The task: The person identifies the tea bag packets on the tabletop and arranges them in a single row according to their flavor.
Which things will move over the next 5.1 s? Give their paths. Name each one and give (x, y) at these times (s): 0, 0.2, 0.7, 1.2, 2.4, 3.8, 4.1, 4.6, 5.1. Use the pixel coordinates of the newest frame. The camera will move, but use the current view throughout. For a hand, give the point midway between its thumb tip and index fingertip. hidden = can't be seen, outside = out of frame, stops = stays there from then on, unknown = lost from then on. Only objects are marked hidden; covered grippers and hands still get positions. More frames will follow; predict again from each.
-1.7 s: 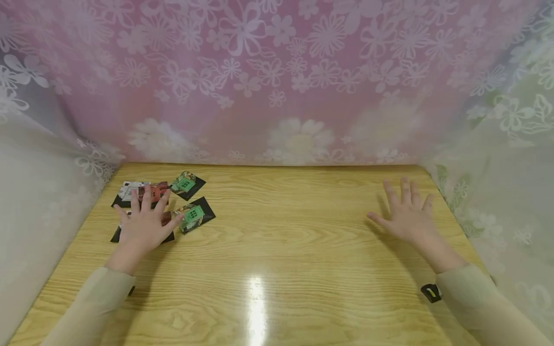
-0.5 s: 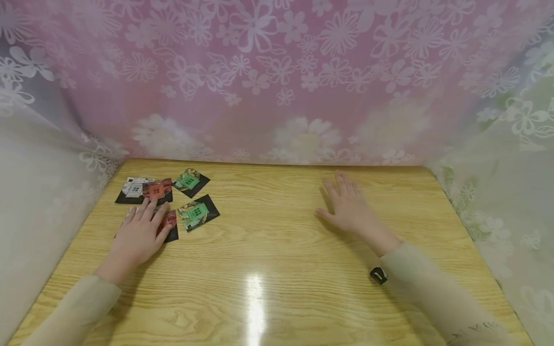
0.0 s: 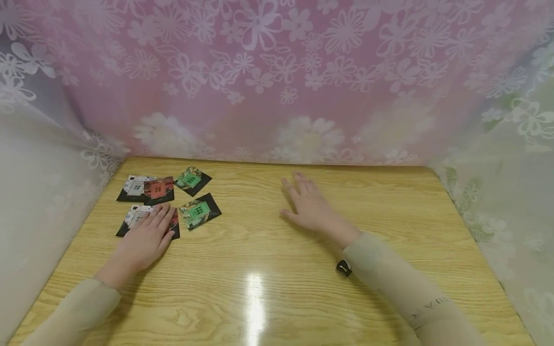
green tea bag packet: (200, 211) (200, 211) (200, 211) (200, 211) (211, 208) (284, 194) (306, 196) (341, 196) (366, 200)
right hand: (287, 194) (271, 196) (239, 197) (213, 204) (218, 211) (293, 196) (313, 200) (349, 201) (373, 205)

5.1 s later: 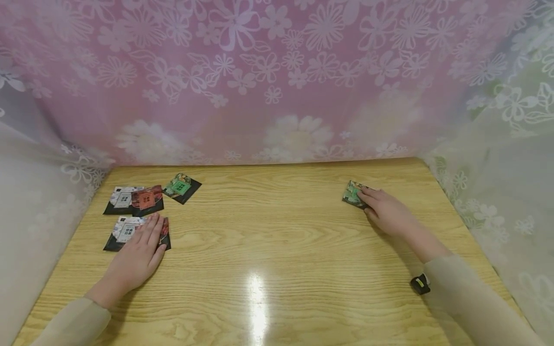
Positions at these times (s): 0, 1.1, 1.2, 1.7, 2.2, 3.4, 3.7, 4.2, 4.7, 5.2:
green tea bag packet: (358, 195) (357, 195) (357, 195) (371, 194) (387, 193) stops
right hand: (366, 200) (360, 198) (361, 198) (374, 196) (387, 192) (346, 174) (325, 171) (285, 174) (243, 185) (215, 190)

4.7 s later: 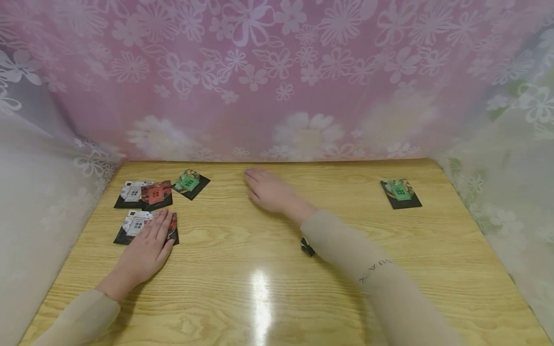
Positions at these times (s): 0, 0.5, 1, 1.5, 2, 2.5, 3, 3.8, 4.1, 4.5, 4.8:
green tea bag packet: (191, 184) (191, 184) (191, 183) (198, 183) (212, 187) (215, 190) (215, 189) (246, 185) (263, 182) (290, 182) (311, 183)
right hand: (251, 183) (223, 187) (207, 193) (213, 196) (227, 199) (227, 192) (220, 190) (251, 185) (268, 182) (295, 183) (316, 184)

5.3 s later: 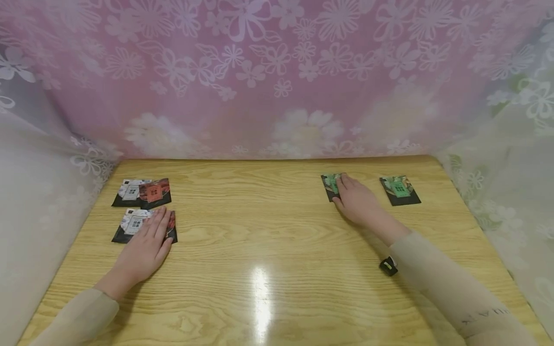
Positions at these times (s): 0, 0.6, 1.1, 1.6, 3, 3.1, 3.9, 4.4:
green tea bag packet: (337, 186) (354, 189) stops
red tea bag packet: (161, 227) (161, 227) (161, 227) (161, 227) (194, 219) (201, 216) (254, 200) (282, 192)
left hand: (179, 224) (179, 224) (179, 224) (179, 224) (213, 216) (219, 213) (271, 197) (299, 189)
right hand: (340, 189) (355, 191) (359, 192) (355, 191) stops

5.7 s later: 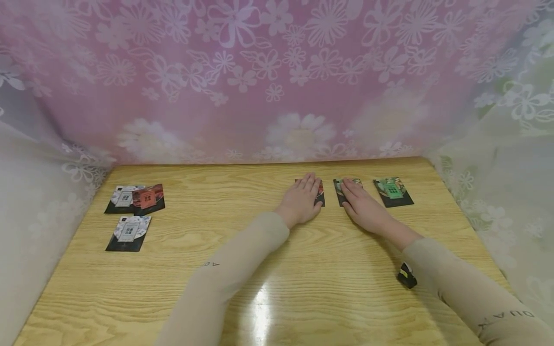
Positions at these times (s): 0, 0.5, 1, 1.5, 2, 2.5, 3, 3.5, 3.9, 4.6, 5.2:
red tea bag packet: (149, 199) (149, 199) (149, 199) (149, 199) (149, 199) (149, 199) (149, 199) (158, 198) (178, 194) (220, 190) (254, 191)

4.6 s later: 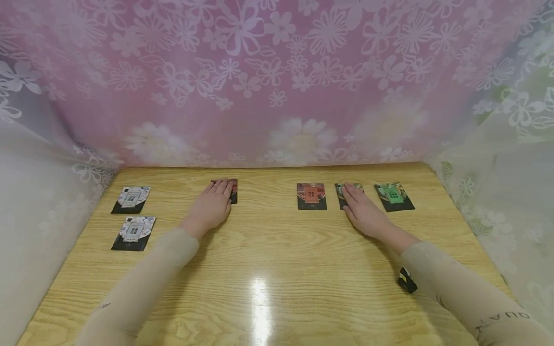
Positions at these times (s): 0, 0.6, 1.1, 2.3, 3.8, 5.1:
red tea bag packet: (223, 192) (256, 193) (268, 195) stops
left hand: (238, 192) (271, 194) (284, 196) (282, 194) (190, 218) (155, 232)

